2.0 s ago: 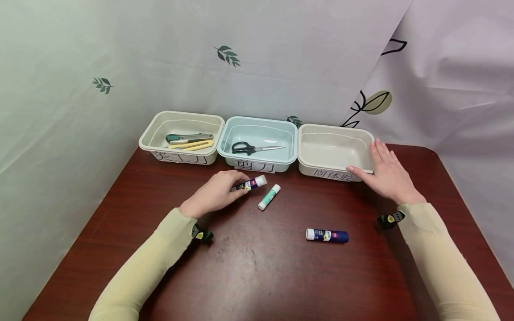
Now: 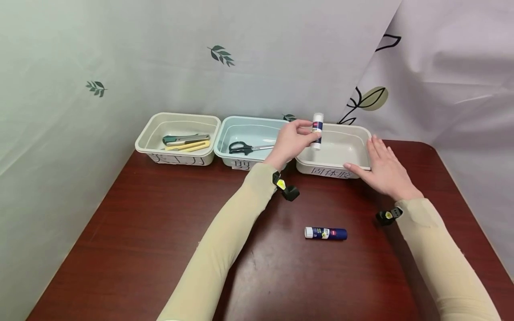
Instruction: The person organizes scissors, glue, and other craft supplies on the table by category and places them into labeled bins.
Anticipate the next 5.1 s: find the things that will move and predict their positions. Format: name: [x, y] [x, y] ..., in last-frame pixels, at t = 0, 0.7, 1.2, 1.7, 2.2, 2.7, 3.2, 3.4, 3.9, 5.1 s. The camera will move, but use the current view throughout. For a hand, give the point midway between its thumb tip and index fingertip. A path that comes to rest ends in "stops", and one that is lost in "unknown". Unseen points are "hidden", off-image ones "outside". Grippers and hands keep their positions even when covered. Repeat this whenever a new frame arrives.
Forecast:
small blue glue stick with white cap: [317, 130] [349, 159] stops
left hand: [315, 129] [314, 126] [310, 126] [297, 141] [288, 167] [277, 182] [265, 188] stops

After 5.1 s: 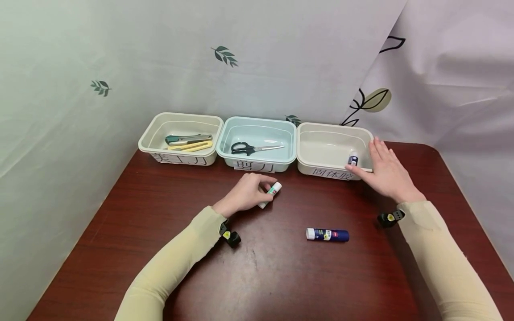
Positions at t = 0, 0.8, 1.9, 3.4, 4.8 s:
green and white glue stick: [270, 194] [277, 186] [302, 171] [320, 137] [345, 159]
left hand: [271, 190] [278, 180] [304, 164] [320, 128] [329, 139]

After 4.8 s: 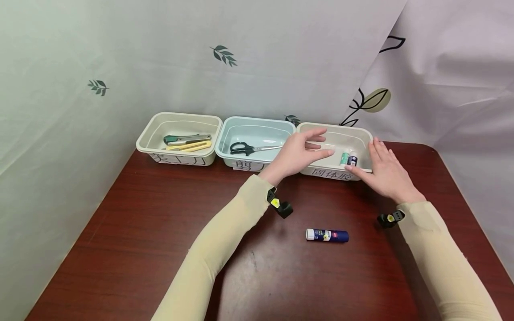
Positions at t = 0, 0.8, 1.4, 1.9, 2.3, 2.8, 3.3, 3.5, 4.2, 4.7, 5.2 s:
large dark blue glue stick: [327, 235] [327, 235] [327, 235] [327, 235] [327, 235] [329, 240] [330, 240] [330, 240] [332, 239] [331, 221] [332, 192]
left hand: [329, 140] [319, 160] [326, 196] [327, 220] [328, 236] [327, 239] [327, 244] unknown

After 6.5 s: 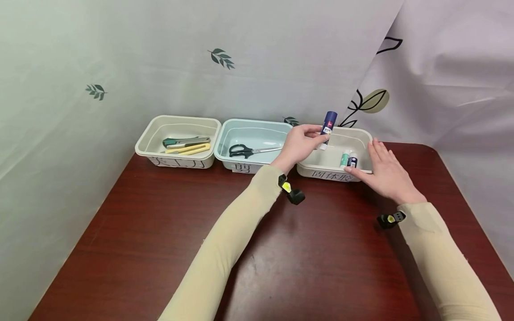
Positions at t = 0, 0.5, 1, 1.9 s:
large dark blue glue stick: [327, 130] [331, 162] stops
left hand: [325, 132] [321, 130] [324, 133] [305, 137]

